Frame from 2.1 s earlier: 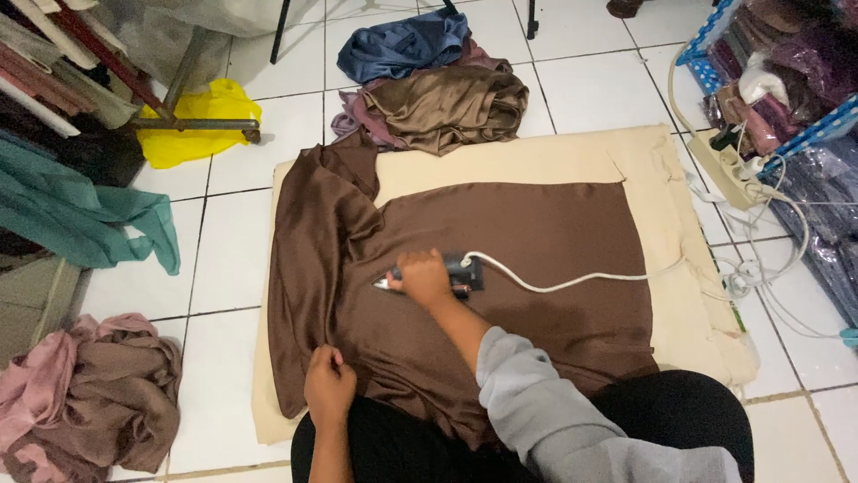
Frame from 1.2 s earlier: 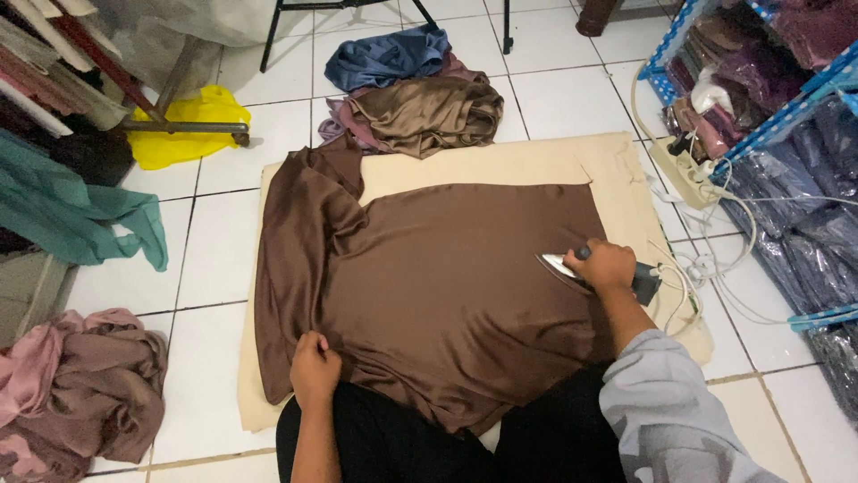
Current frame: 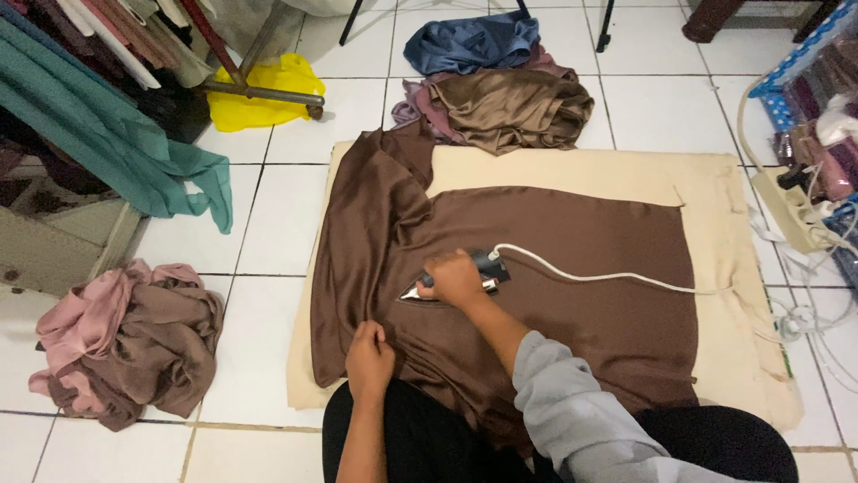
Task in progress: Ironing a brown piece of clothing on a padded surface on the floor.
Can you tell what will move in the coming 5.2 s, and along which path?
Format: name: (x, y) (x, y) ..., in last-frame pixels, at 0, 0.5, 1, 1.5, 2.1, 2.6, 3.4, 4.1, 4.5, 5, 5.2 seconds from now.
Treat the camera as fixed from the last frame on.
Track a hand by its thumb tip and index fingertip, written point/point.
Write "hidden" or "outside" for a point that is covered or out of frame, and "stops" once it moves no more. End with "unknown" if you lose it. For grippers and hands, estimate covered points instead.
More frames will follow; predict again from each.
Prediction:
dark grey corded clothes iron: (456, 280) (471, 245) (554, 256) (701, 307) (666, 297) (660, 257) (672, 237) (699, 291) (694, 316) (666, 309) (645, 301)
right hand: (422, 282)/(437, 272) (436, 228)/(457, 228) (521, 228)/(544, 232) (669, 275)/(695, 289) (627, 278)/(653, 281) (625, 233)/(651, 239) (645, 203)/(672, 213) (676, 250)/(699, 267) (665, 281)/(690, 295) (633, 286)/(656, 292) (610, 280)/(631, 287)

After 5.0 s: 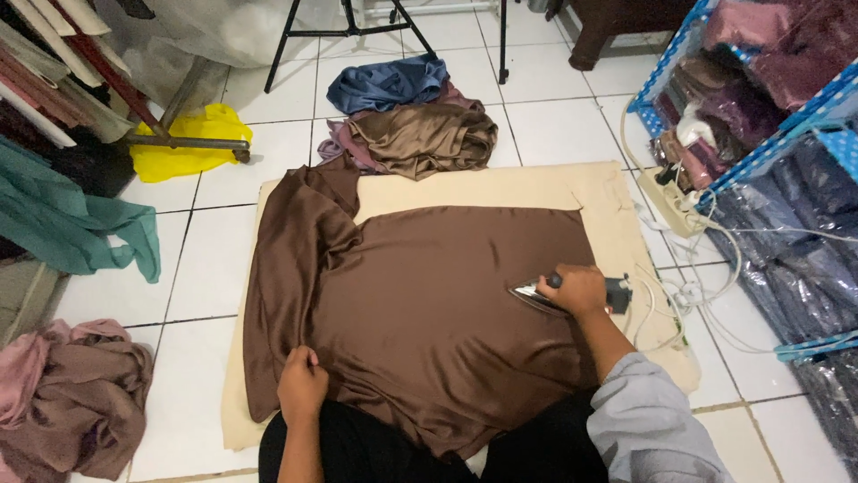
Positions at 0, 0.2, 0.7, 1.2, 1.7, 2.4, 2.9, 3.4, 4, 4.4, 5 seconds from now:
dark grey corded clothes iron: (574, 294) (555, 289) (526, 279) (519, 275) (506, 268) (463, 247) (429, 248) (429, 259) (561, 288) (527, 291) (413, 294)
right hand: (544, 278)/(564, 280) (524, 275)/(543, 279) (498, 266)/(514, 266) (492, 261)/(508, 262) (478, 251)/(496, 252) (434, 228)/(451, 231) (399, 233)/(416, 233) (398, 254)/(413, 249) (532, 264)/(556, 270) (501, 269)/(523, 275) (379, 291)/(396, 283)

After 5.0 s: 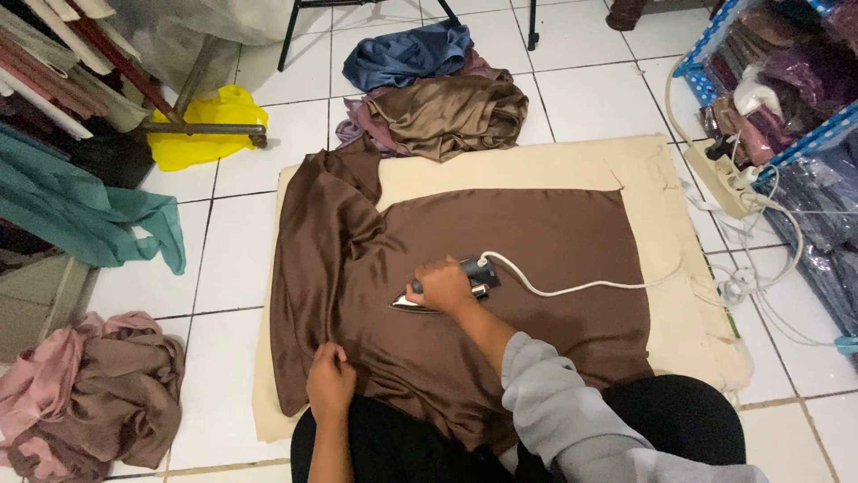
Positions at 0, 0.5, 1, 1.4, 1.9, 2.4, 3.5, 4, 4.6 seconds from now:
dark grey corded clothes iron: (446, 287) (549, 276) (619, 263) (632, 241) (636, 227) (635, 223) (531, 206) (493, 207) (558, 208)
right hand: (411, 284)/(429, 275) (517, 262)/(534, 262) (583, 245)/(613, 246) (600, 212)/(628, 218) (613, 195)/(635, 204) (606, 197)/(631, 204) (501, 189)/(522, 186) (464, 191)/(483, 188) (528, 183)/(552, 184)

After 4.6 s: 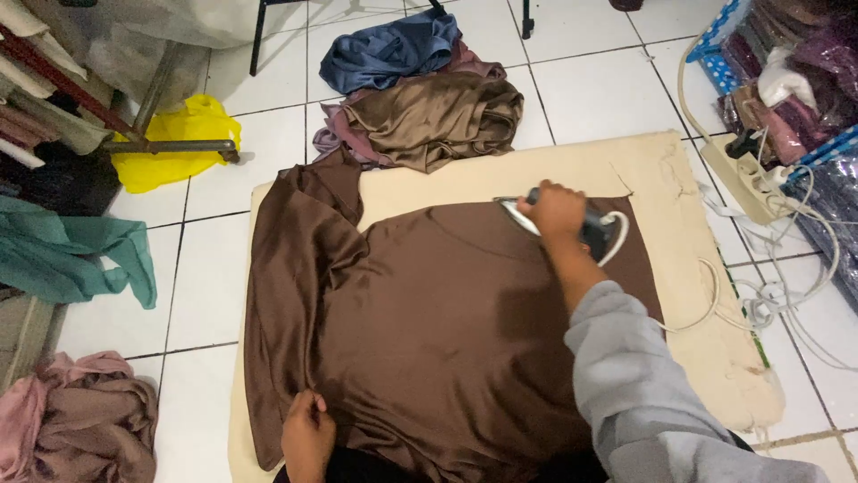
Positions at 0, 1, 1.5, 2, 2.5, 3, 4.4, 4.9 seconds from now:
dark grey corded clothes iron: (559, 224) (650, 277) (653, 338) (648, 331) (626, 303) (614, 297) (542, 286) (464, 291)
right hand: (525, 196)/(552, 197) (606, 256)/(638, 260) (611, 336)/(637, 330) (606, 324)/(636, 322) (591, 279)/(618, 283) (578, 272)/(605, 276) (502, 273)/(528, 271) (427, 284)/(453, 286)

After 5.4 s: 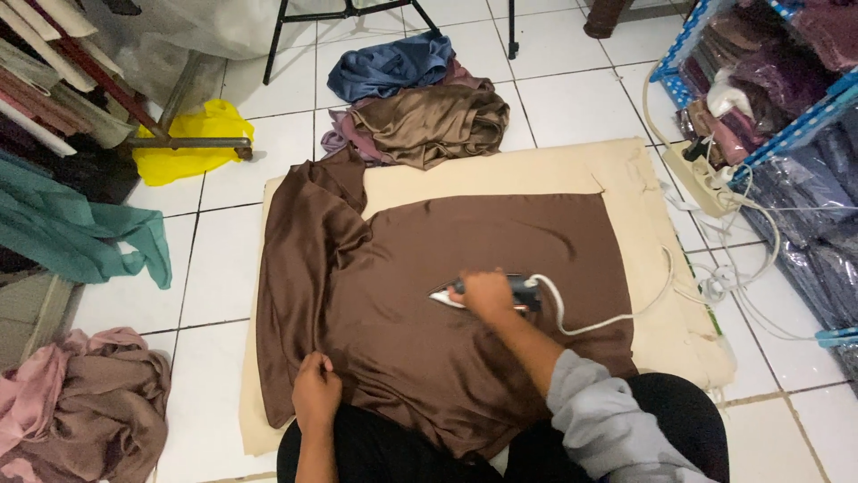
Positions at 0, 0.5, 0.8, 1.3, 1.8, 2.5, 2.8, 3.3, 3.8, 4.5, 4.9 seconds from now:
dark grey corded clothes iron: (488, 295) (601, 281) (579, 284) (453, 304) (413, 282) (607, 271) (608, 277) (507, 288) (410, 280) (522, 253) (609, 279)
right hand: (452, 290)/(472, 283) (566, 261)/(593, 265) (544, 267)/(572, 269) (418, 302)/(434, 298) (377, 267)/(395, 268) (578, 238)/(603, 246) (574, 255)/(601, 260) (473, 280)/(494, 275) (372, 278)/(391, 267) (492, 228)/(515, 232) (579, 254)/(606, 261)

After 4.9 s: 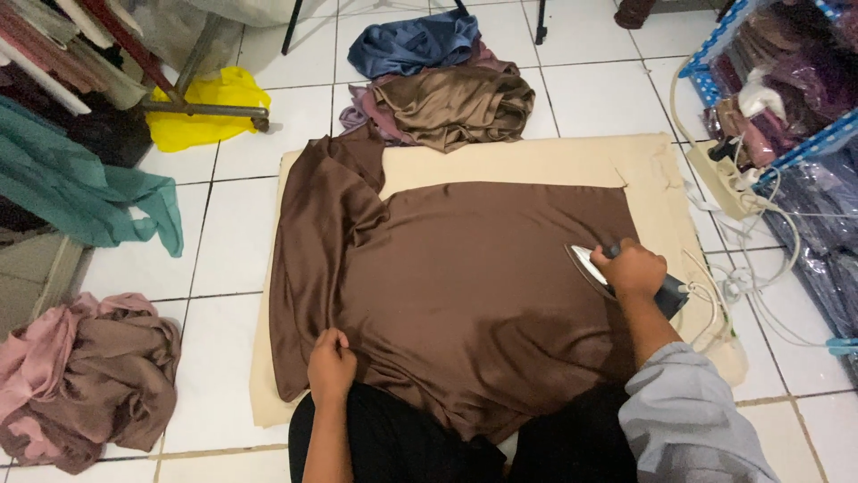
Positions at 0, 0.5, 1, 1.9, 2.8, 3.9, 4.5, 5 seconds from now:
dark grey corded clothes iron: (629, 278) (620, 282) (622, 283) (620, 283) (610, 283) (434, 242) (505, 253) (628, 281)
right hand: (600, 250)/(626, 259) (585, 258)/(611, 265) (586, 258)/(613, 267) (588, 257)/(611, 264) (578, 258)/(603, 265) (399, 230)/(417, 226) (471, 240)/(494, 238) (593, 261)/(620, 264)

